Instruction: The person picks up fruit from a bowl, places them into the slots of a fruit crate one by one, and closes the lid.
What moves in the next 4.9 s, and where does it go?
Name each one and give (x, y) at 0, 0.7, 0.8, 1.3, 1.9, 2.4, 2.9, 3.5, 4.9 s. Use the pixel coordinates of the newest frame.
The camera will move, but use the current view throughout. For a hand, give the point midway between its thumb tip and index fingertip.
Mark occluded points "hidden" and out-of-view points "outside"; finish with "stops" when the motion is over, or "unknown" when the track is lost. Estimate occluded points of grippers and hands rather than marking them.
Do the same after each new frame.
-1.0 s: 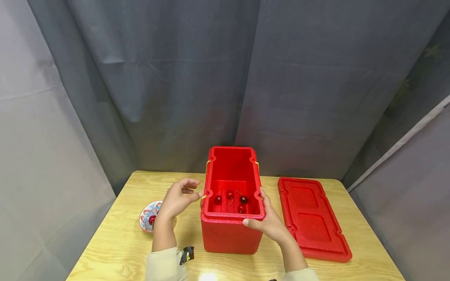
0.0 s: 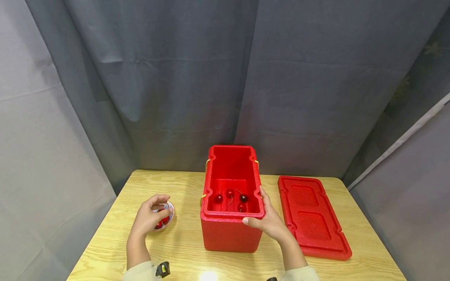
red cherry with stem: (165, 219) (165, 219) (165, 219) (165, 219) (167, 216) (165, 215) (165, 214) (166, 214) (165, 210)
left hand: (179, 202) (168, 208) (168, 209) (168, 210) (172, 211) (174, 213) (175, 214) (175, 212) (176, 209)

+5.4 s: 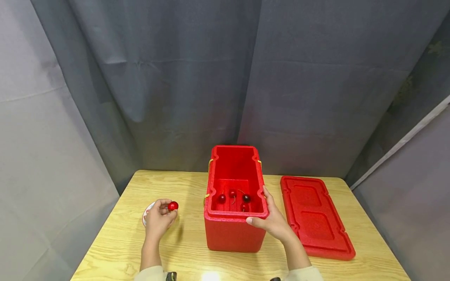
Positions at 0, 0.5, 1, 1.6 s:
red cherry with stem: (173, 206) (180, 197) (186, 193) (195, 184)
left hand: (183, 205) (189, 197) (195, 192) (203, 184)

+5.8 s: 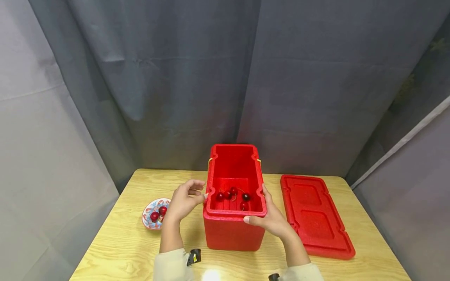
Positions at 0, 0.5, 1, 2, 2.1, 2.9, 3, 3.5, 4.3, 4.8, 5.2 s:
red cherry with stem: (155, 216) (155, 216) hidden hidden hidden hidden hidden hidden (167, 212) stops
left hand: (212, 189) (204, 199) (190, 208) (175, 210) (174, 210) (175, 207) (176, 206) stops

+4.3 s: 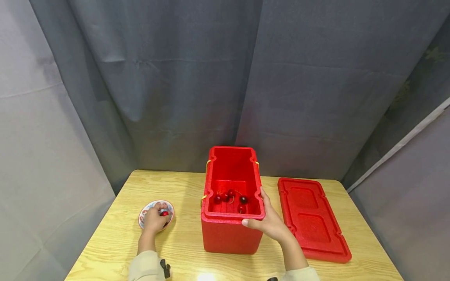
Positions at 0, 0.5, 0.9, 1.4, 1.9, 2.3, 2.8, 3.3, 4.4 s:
red cherry with stem: (165, 214) (166, 215) (166, 212) (164, 212) (172, 217) (180, 218) (182, 206) (192, 195) (209, 170)
left hand: (176, 210) (176, 211) (177, 209) (176, 208) (183, 214) (189, 214) (192, 203) (202, 192) (218, 170)

